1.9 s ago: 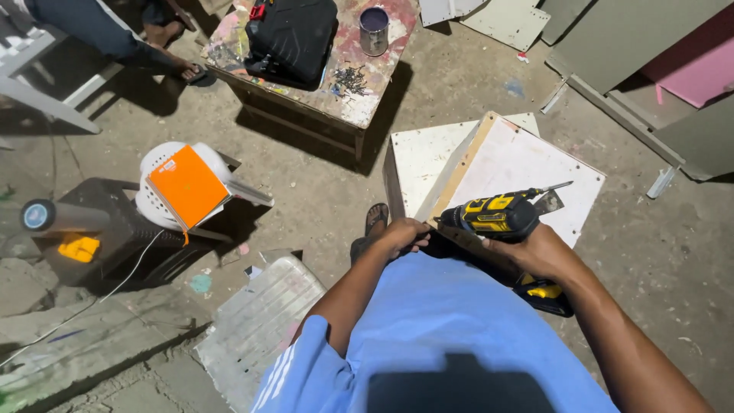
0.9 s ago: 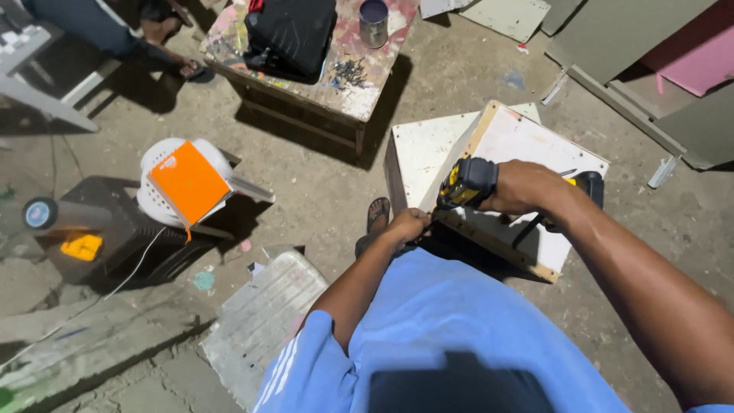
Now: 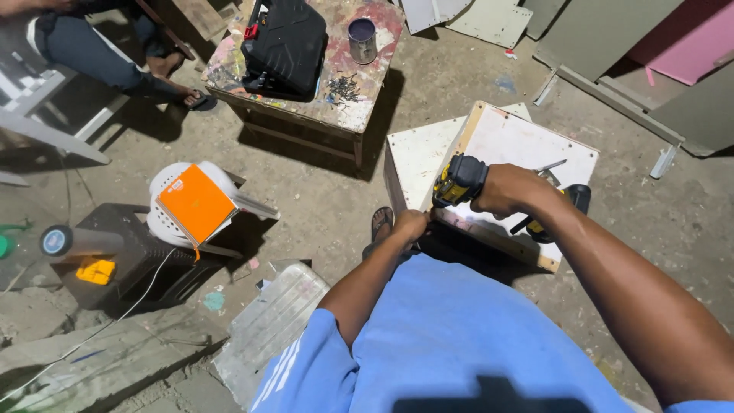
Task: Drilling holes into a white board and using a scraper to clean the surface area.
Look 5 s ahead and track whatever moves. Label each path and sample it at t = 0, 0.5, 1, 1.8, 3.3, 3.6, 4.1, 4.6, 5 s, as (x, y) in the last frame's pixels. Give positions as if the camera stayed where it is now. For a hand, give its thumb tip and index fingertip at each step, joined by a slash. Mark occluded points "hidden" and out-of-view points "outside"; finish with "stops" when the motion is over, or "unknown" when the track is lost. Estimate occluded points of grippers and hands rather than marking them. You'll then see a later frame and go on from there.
yellow and black cordless drill: (463, 182) (461, 183) (461, 176) (498, 161) (506, 121) (487, 128) (491, 114) (486, 117) (492, 118)
right hand: (479, 214)/(487, 205) (482, 210)/(485, 203) (474, 193)/(490, 201) (512, 195)/(524, 191) (505, 145)/(518, 149) (494, 151)/(509, 143) (498, 135)/(511, 144) (497, 141)/(506, 145) (505, 137)/(513, 147)

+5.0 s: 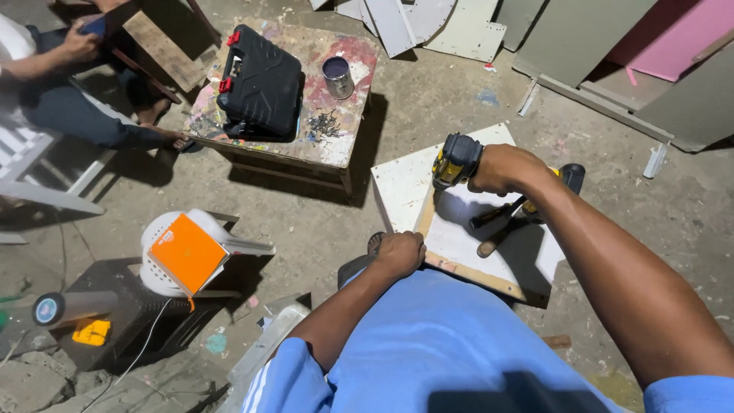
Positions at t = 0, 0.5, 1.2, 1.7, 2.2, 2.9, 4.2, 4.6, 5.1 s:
yellow and black cordless drill: (460, 162) (465, 159) (530, 160) (618, 235) (605, 240) (565, 263) (519, 233) stops
wooden-handled scraper: (497, 240) (497, 240) (497, 240) (497, 240) (497, 240) (497, 240) (431, 262) (476, 232) (449, 230)
left hand: (423, 246)/(416, 247) (424, 245)/(414, 252) (419, 208)/(427, 208) (436, 199)/(438, 194) (454, 171)/(451, 180) (494, 208)/(497, 206) (441, 272)/(433, 250) (447, 234)/(447, 227) (430, 208)/(427, 187)
right hand: (474, 181)/(484, 189) (475, 180)/(488, 189) (534, 195)/(520, 169) (584, 252)/(590, 254) (570, 251)/(576, 249) (540, 283)/(564, 274) (493, 243)/(512, 232) (464, 204)/(468, 210) (425, 195)/(436, 198)

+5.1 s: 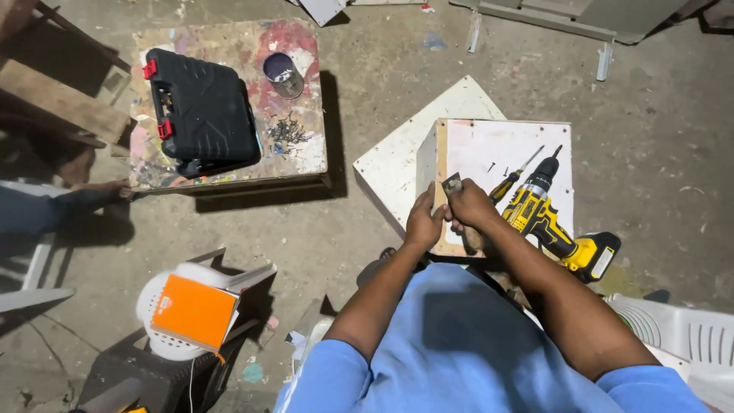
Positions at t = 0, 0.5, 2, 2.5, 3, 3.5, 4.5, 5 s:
wooden-handled scraper: (462, 215) (460, 208) (456, 208) (488, 220) (477, 190) (478, 179) (460, 211) (450, 209)
left hand: (442, 204)/(431, 181) (442, 209)/(430, 183) (439, 207)/(430, 181) (429, 176)/(429, 181) (442, 204)/(430, 184) stops
right hand: (440, 198)/(448, 194) (445, 193)/(451, 196) (445, 192)/(445, 195) (474, 192)/(472, 193) (459, 196)/(459, 188) (459, 190)/(456, 189) (446, 187)/(448, 192) (443, 186)/(438, 193)

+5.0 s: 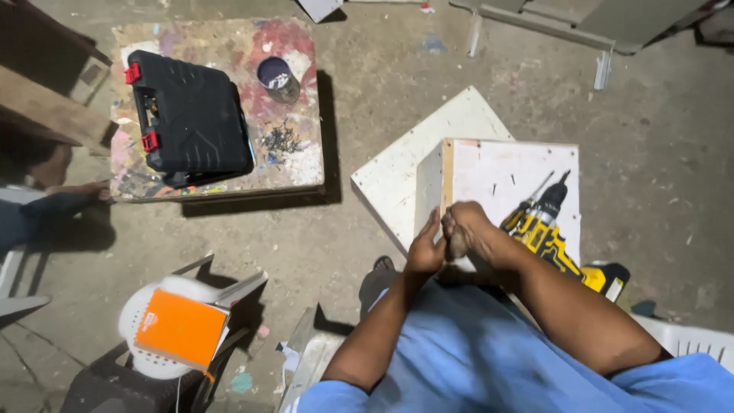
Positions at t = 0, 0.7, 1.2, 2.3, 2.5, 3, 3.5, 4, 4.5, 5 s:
wooden-handled scraper: (456, 235) (458, 208) (476, 234) (538, 236) (514, 258) (476, 282) (473, 286) (467, 292) (469, 290) (458, 273)
white board box with wooden edging: (509, 211) (507, 212) (507, 209) (516, 216) (518, 218) (518, 224) (512, 223) (517, 224) (513, 224) (511, 227)
left hand: (450, 232)/(439, 207) (451, 231)/(439, 206) (452, 233)/(438, 207) (443, 209)/(436, 205) (446, 210)/(432, 190) (462, 288)/(438, 249) (458, 290)/(437, 255) (452, 287)/(436, 255) (450, 283)/(436, 256) (449, 282)/(435, 253)
right hand: (450, 211)/(445, 219) (449, 203)/(456, 203) (451, 205)/(449, 206) (526, 186)/(524, 206) (496, 223)/(495, 229) (465, 278)/(468, 281) (465, 283)/(466, 283) (456, 283)/(460, 279) (455, 275)/(457, 281) (463, 278)/(454, 259)

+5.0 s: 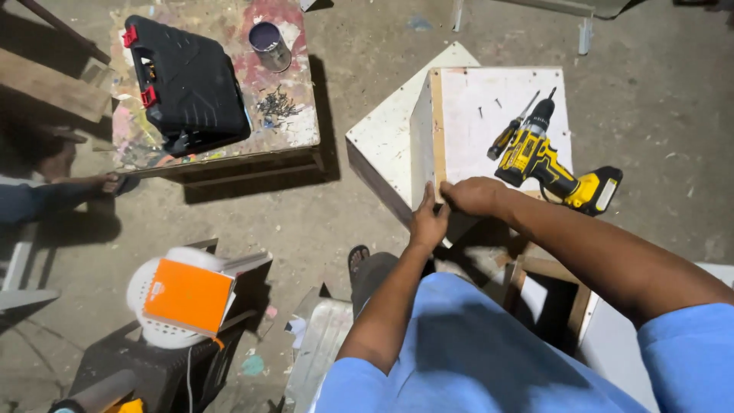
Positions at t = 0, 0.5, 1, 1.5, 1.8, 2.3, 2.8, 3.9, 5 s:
yellow and black cordless drill: (532, 158) (532, 158) (532, 158) (532, 158) (532, 158) (532, 158) (532, 158) (534, 151) (535, 240)
wooden-handled scraper: (453, 195) (455, 191) (468, 211) (472, 216) (457, 190) (478, 211) (575, 241) (500, 163) (496, 161)
small black screw: (481, 111) (481, 111) (481, 111) (481, 111) (481, 111) (481, 111) (481, 111) hidden (437, 209)
left hand: (445, 205)/(429, 183) (446, 202)/(432, 181) (445, 202)/(431, 178) (441, 205)/(429, 182) (442, 206)/(431, 183) (443, 200)/(430, 180) (431, 188)/(416, 177) (494, 114)/(492, 113) (434, 208)/(439, 205)
right hand: (458, 197)/(448, 184) (453, 198)/(451, 193) (448, 200)/(450, 202) (447, 194)/(450, 199) (455, 195)/(447, 192) (454, 184)/(462, 194) (531, 211)/(524, 208) (542, 181)/(556, 140) (551, 255)/(530, 214)

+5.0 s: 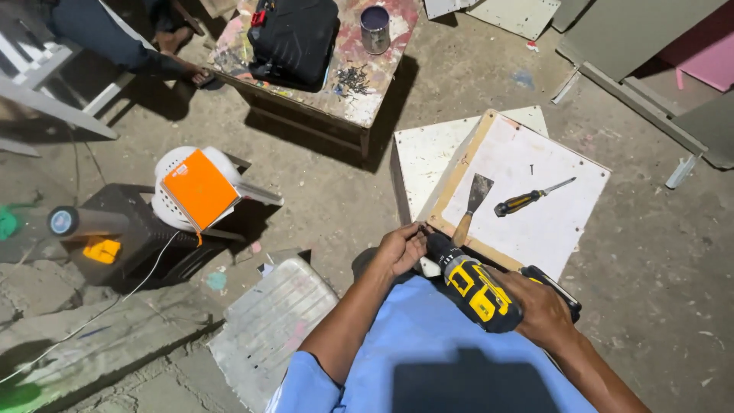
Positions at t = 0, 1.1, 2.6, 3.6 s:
yellow and black cordless drill: (479, 291) (477, 280) (474, 207) (463, 201)
left hand: (420, 224)/(425, 224) (437, 228)/(447, 227) (476, 185)/(481, 180) (460, 183)/(467, 180)
right hand: (488, 314)/(490, 268) (491, 304)/(486, 261) (475, 236)/(495, 232) (476, 228)/(485, 230)

